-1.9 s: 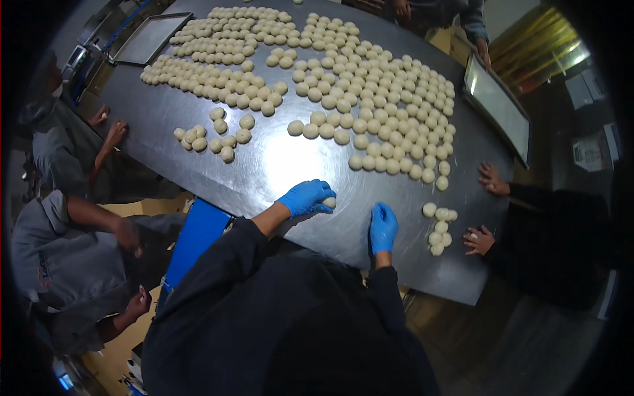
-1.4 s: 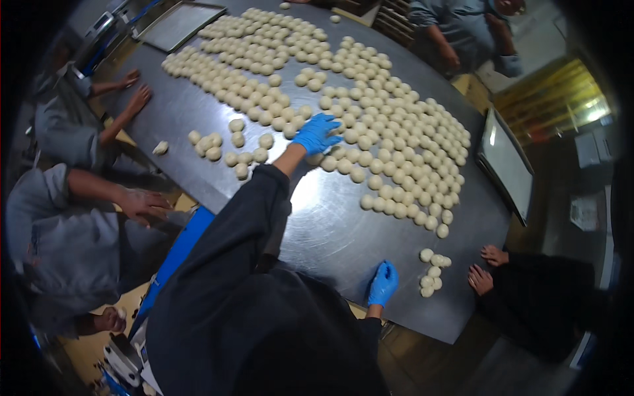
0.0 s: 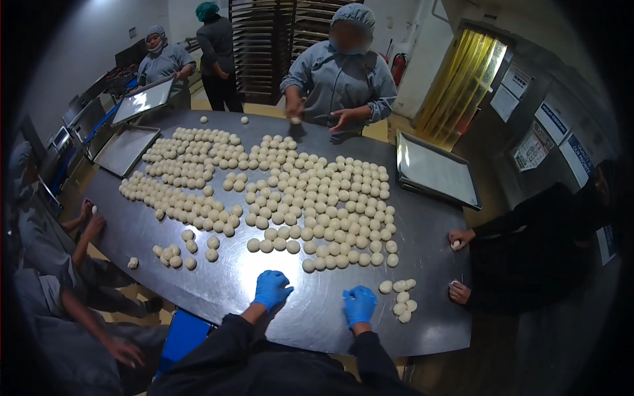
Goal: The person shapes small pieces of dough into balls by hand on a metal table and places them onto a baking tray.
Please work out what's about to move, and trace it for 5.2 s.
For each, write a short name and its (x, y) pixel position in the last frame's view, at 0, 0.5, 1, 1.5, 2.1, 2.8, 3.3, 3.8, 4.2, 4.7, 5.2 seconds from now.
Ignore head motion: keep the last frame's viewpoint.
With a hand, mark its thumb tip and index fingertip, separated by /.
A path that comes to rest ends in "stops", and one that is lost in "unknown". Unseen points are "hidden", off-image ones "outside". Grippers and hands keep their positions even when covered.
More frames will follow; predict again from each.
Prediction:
left hand: (293, 292)/(287, 291) (290, 302)/(284, 301) (287, 314)/(284, 316) (294, 315)/(290, 317) (290, 292)/(289, 289) (299, 311)/(297, 311) (302, 293)/(299, 292) (294, 293)/(290, 291) (295, 295)/(291, 294) (282, 304)/(279, 306) (288, 311)/(283, 314)
right hand: (343, 297)/(348, 299) (343, 304)/(349, 308) (337, 318)/(342, 320) (324, 313)/(330, 316) (329, 292)/(332, 293) (314, 308)/(316, 309) (317, 293)/(319, 293) (332, 290)/(334, 290) (330, 292)/(330, 292) (328, 303)/(330, 305) (320, 307)/(323, 308)

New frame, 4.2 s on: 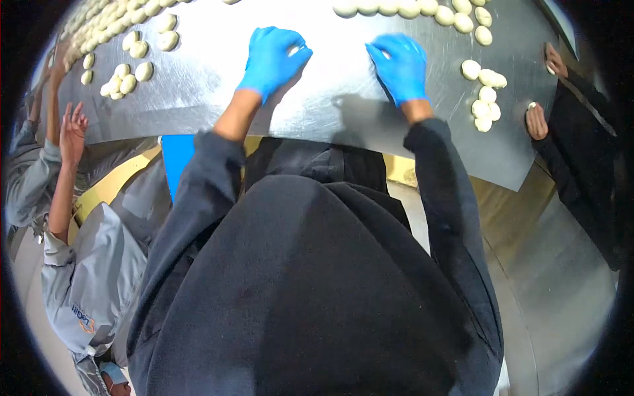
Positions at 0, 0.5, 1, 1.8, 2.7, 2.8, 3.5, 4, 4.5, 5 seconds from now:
dough ball: (294, 50) hidden hidden hidden hidden (279, 64) outside stops
dough ball: (386, 54) hidden hidden (373, 71) (301, 52) (300, 58) outside stops
dough ball: (166, 23) (166, 23) (166, 23) (166, 23) (166, 23) (166, 23) (226, 24) (293, 37) hidden hidden
left hand: (309, 57)/(303, 56) (290, 75)/(285, 79) (301, 83)/(293, 89) (295, 71)/(290, 75) (311, 78)/(301, 46) (306, 63)/(301, 42) (218, 2)/outside (301, 43)/(299, 24) (333, 70)/(327, 51) (339, 72)/(329, 63)
right hand: (371, 52)/(372, 51) (367, 69)/(370, 73) (354, 74)/(359, 77) (356, 70)/(363, 67) (297, 58)/(303, 43) (341, 49)/(346, 42) (367, 63)/(367, 57) (327, 36)/(317, 36) (354, 72)/(370, 64) (363, 55)/(373, 64)

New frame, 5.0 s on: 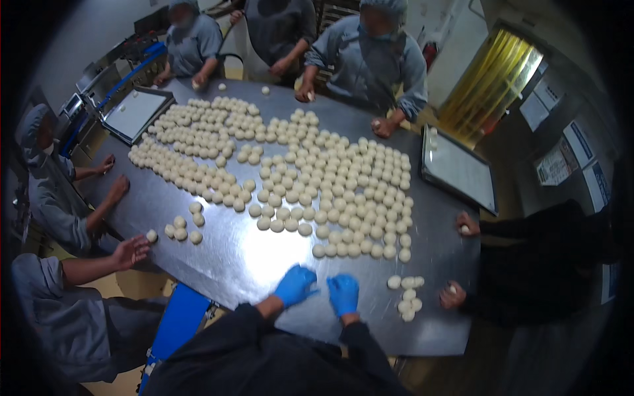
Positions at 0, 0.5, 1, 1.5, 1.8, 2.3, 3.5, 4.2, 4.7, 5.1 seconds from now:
left hand: (313, 292)/(309, 285) (296, 283)/(292, 281) (281, 290)/(278, 292) (297, 299)/(293, 298) (278, 291)/(276, 294) (302, 296)/(296, 299) (300, 292)/(294, 294) (291, 288)/(285, 289) (303, 297)/(297, 298) (301, 295)/(296, 297)
right hand: (329, 282)/(335, 287) (335, 285)/(340, 287) (336, 293)/(339, 294) (325, 297)/(328, 297) (336, 298)/(340, 300) (324, 298)/(327, 300) (329, 288)/(332, 290) (337, 285)/(341, 289) (326, 284)/(329, 286) (328, 286)/(332, 288)

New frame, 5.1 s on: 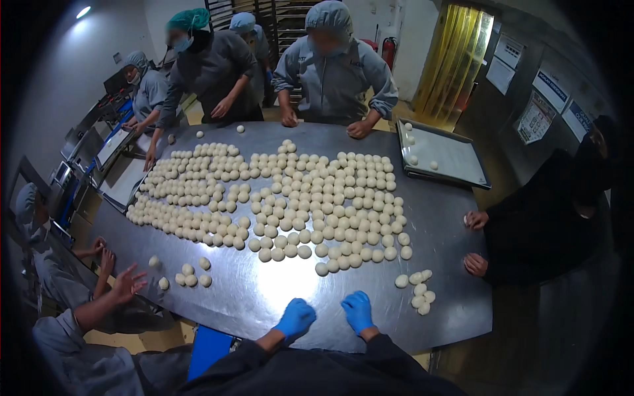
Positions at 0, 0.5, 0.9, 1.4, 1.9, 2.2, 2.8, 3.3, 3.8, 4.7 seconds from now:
dough ball: hidden hidden hidden (294, 303) (286, 283) (282, 270) (289, 272) stops
dough ball: hidden hidden hidden (340, 292) (307, 271) stops
dough ball: (205, 280) (205, 280) (205, 280) (205, 280) (205, 280) (205, 280) (253, 296) (296, 307) hidden hidden
dough ball: (204, 263) (204, 263) (204, 263) (204, 263) (204, 263) (204, 263) (239, 264) hidden hidden hidden
left hand: (316, 313)/(312, 316) (324, 303)/(320, 304) (314, 309)/(312, 308) (307, 312)/(299, 289) (316, 280)/(312, 267) (289, 269)/(286, 251) (241, 268)/(239, 270) (317, 318)/(319, 309) (317, 314)/(315, 312) (318, 300)/(314, 300)
right hand: (341, 300)/(345, 300) (332, 291)/(337, 292) (345, 300)/(345, 299) (336, 299)/(340, 284) (355, 300)/(357, 294) (363, 310)/(366, 304) (348, 301)/(349, 297) (343, 317)/(347, 317) (338, 315)/(342, 316) (328, 299)/(333, 299)

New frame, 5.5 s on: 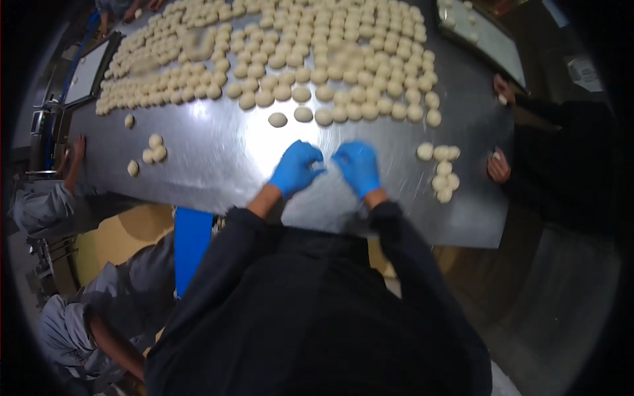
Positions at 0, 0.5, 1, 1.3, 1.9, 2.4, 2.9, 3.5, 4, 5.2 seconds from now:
dough ball: (316, 165) (279, 168) (276, 174) (274, 177) (280, 168) (286, 160) (282, 175) (286, 182) (238, 130) (240, 120)
dough ball: hidden hidden hidden hidden hidden (353, 151) (361, 164) (321, 178) (253, 121) (260, 117)
left hand: (317, 171)/(312, 169) (291, 176)/(285, 177) (299, 188)/(295, 191) (286, 179)/(283, 181) (316, 170)/(311, 169) (300, 164)/(292, 166) (298, 178)/(294, 178) (303, 194)/(291, 160) (265, 132)/(258, 118) (253, 116)/(245, 110)
right hand: (341, 161)/(344, 159) (355, 165)/(358, 165) (345, 181)/(348, 179) (354, 164)/(358, 164) (330, 156)/(336, 157) (344, 153)/(349, 155) (349, 163)/(352, 162) (316, 182)/(315, 166) (362, 169)/(361, 162) (354, 169)/(353, 162)

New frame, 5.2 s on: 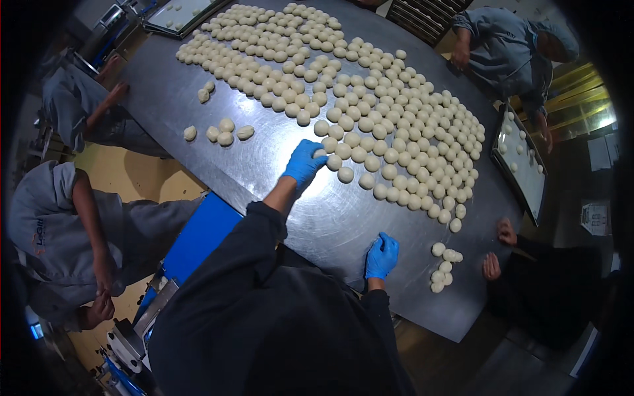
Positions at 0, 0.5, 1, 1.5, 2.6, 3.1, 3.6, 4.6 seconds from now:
dough ball: (246, 132) (248, 129) (366, 244) hidden hidden hidden hidden hidden
left hand: (330, 157)/(325, 147) (252, 130)/(240, 126) (355, 248)/(364, 223) (355, 210)/(346, 204) (329, 223)/(328, 217) (327, 227)/(322, 223) (319, 232)/(317, 227) (329, 236)/(325, 233)
right hand: (380, 241)/(382, 235) (379, 241)/(381, 234) (374, 238)/(371, 231) (389, 239)/(393, 242) (381, 249)/(385, 250) (381, 252)/(386, 254) (375, 256)/(376, 257) (368, 255)/(370, 254)

